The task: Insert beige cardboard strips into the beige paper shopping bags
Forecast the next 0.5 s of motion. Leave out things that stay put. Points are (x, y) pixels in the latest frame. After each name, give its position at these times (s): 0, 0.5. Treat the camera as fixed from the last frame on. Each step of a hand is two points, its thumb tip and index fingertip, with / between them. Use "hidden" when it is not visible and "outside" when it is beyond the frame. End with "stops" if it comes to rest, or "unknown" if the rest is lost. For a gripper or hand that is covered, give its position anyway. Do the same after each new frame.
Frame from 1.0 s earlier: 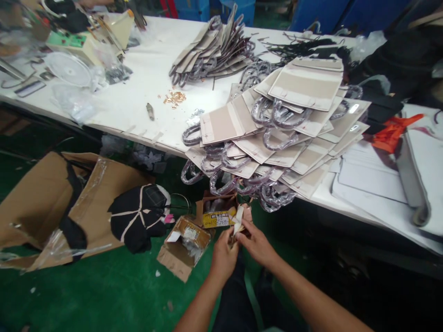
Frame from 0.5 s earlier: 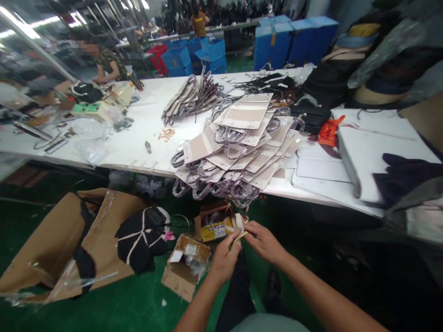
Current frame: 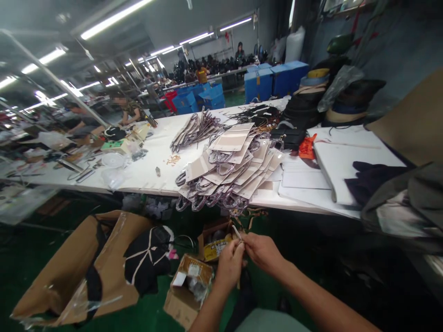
long beige strip: (238, 236) (245, 244)
left hand: (243, 243)/(248, 244) (246, 250)/(252, 252)
right hand: (246, 244)/(239, 245) (250, 251)/(250, 256)

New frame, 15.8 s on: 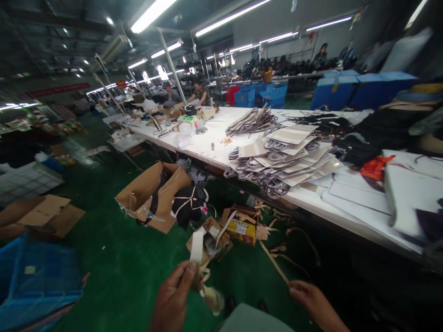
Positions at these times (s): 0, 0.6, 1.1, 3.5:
long beige strip: (206, 288) (286, 219) (303, 176) hidden
left hand: (197, 264)/(203, 275) (284, 220)/(283, 230) (304, 169)/(302, 175) unknown

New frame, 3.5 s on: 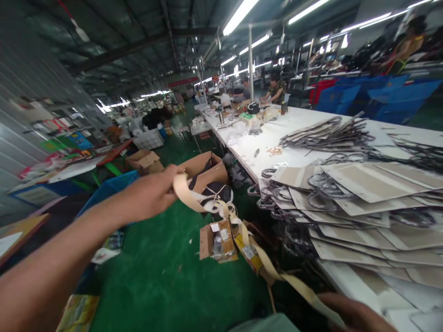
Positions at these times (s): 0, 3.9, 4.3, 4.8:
long beige strip: hidden (269, 240) (275, 244) (261, 222)

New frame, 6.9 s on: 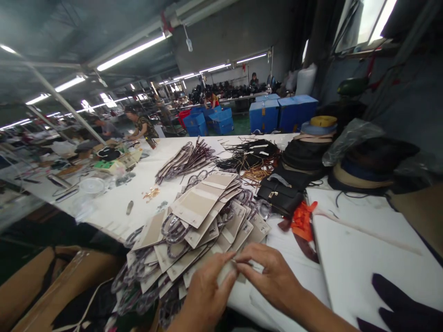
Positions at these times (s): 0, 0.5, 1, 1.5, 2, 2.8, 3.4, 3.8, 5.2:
long beige strip: (232, 267) (242, 235) (216, 192) (223, 198) (209, 204) (217, 198) (221, 201) (217, 201) (214, 197)
left hand: (234, 271)/(237, 258) (239, 233)/(245, 234) (207, 199)/(213, 202) (210, 202)/(214, 199) (212, 203)/(209, 190) (213, 199)/(215, 200) (213, 205)/(216, 203) (212, 200)/(214, 196) (209, 194)/(212, 196)
right hand: (238, 265)/(234, 268) (248, 230)/(248, 234) (228, 172)/(231, 177) (231, 175)/(234, 175) (214, 200)/(211, 198) (223, 171)/(225, 175) (221, 174)/(224, 176) (225, 171)/(225, 168) (217, 175)/(219, 179)

